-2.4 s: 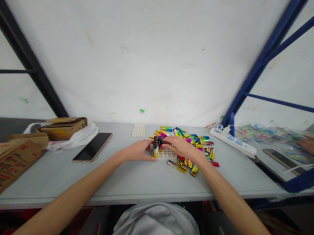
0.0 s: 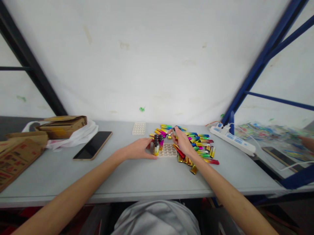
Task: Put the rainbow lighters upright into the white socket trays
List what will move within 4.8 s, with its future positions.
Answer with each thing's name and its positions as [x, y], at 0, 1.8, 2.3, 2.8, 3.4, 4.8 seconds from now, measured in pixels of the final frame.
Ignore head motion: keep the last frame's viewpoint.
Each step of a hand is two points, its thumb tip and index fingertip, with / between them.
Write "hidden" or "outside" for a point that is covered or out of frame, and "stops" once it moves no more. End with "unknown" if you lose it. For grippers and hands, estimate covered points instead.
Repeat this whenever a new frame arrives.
white socket tray with lighters: [165, 150] hidden [159, 148] [161, 148] [162, 147] [160, 149]
silver and gold lighter: [174, 134] [156, 145] [156, 145] [156, 145] [156, 145] hidden
magenta and gold lighter: hidden [159, 133] [172, 123] [174, 133] [170, 138] [157, 145]
right hand: [175, 127]/[170, 136] [162, 133]/[162, 134] [172, 125]/[170, 124] [173, 124]/[170, 130] [169, 129]/[171, 143] [153, 150]/[162, 151]

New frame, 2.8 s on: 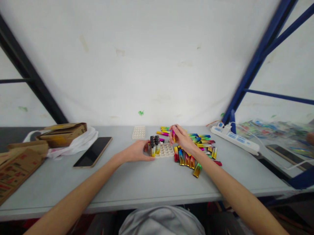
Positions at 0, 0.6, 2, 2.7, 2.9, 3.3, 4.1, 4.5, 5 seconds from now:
magenta and gold lighter: [174, 135] [170, 140] [157, 148] [154, 151] stops
magenta and gold lighter: [163, 133] [163, 133] [163, 133] [163, 133] [163, 133] [168, 128] [169, 136] [168, 140] [166, 139]
right hand: [172, 127]/[170, 132] [168, 131]/[171, 145] [154, 154]/[162, 154] [167, 137]/[167, 135] [166, 134]/[166, 134] [172, 126]/[172, 129] [169, 127]/[168, 140] [167, 132]/[170, 145] [164, 132]/[160, 135]

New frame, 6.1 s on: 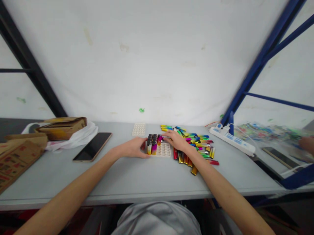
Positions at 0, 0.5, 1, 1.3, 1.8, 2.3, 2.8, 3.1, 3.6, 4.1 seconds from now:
magenta and gold lighter: [162, 138] [164, 134] [172, 131] [170, 131] [173, 133] [164, 137] [161, 141] stops
right hand: [164, 139]/[161, 138] [166, 132]/[167, 133] [169, 125]/[169, 129] [164, 129]/[165, 134] [168, 132]/[172, 139] [162, 137]/[165, 142] [160, 143]/[162, 144] [158, 144]/[164, 146] [167, 129]/[166, 127] [169, 137]/[168, 134]

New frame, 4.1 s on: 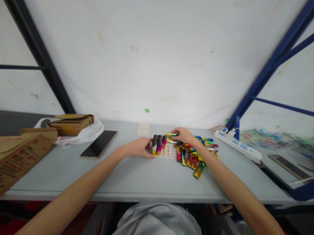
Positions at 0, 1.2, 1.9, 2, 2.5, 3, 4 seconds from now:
blue and gold lighter: [173, 134] [179, 130] [176, 132] [176, 134] [166, 141] [164, 145] [164, 145]
right hand: [172, 138]/[171, 135] [174, 126]/[173, 133] [171, 131]/[172, 136] [170, 133]/[171, 138] [163, 143]/[170, 148] [169, 136]/[171, 142] [172, 133]/[170, 130]

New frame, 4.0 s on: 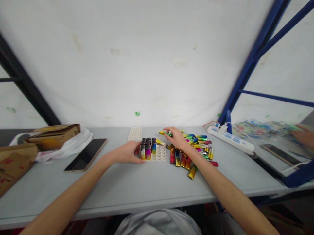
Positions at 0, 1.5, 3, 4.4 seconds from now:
green and gold lighter: [166, 133] [164, 137] [156, 150] [156, 150]
blue and gold lighter: [177, 131] [177, 131] [177, 129] [171, 137]
right hand: [165, 135]/[163, 131] [162, 132]/[161, 137] [177, 129]/[176, 128] [165, 137]/[171, 142]

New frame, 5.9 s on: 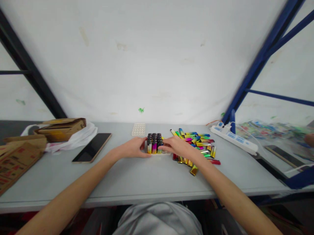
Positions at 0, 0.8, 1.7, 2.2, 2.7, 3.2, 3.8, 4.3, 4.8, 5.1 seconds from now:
white socket tray with lighters: [159, 149] [145, 150] [152, 148] [154, 150] [154, 150] [154, 150] [148, 151] [153, 149] stops
blue and gold lighter: [160, 146] [152, 149] stops
silver and gold lighter: hidden [163, 138] [172, 126] [174, 132] [166, 137] [160, 142] stops
silver and gold lighter: hidden [159, 141] [159, 141] [159, 141] [159, 141] [159, 141] [160, 141] [171, 134] stops
left hand: [151, 156]/[149, 147] [133, 156]/[137, 146] [150, 156]/[149, 141] [150, 159]/[151, 143] [150, 158]/[151, 143] [150, 158]/[151, 145] [143, 159]/[146, 144] [150, 157]/[150, 143] [154, 156]/[152, 142] [154, 156]/[153, 142]
right hand: [158, 148]/[166, 151] [164, 139]/[164, 138] [166, 127]/[167, 130] [168, 130]/[174, 139] [162, 135]/[166, 140] [159, 141]/[163, 144] [159, 142]/[159, 140] [169, 127]/[170, 129] unknown

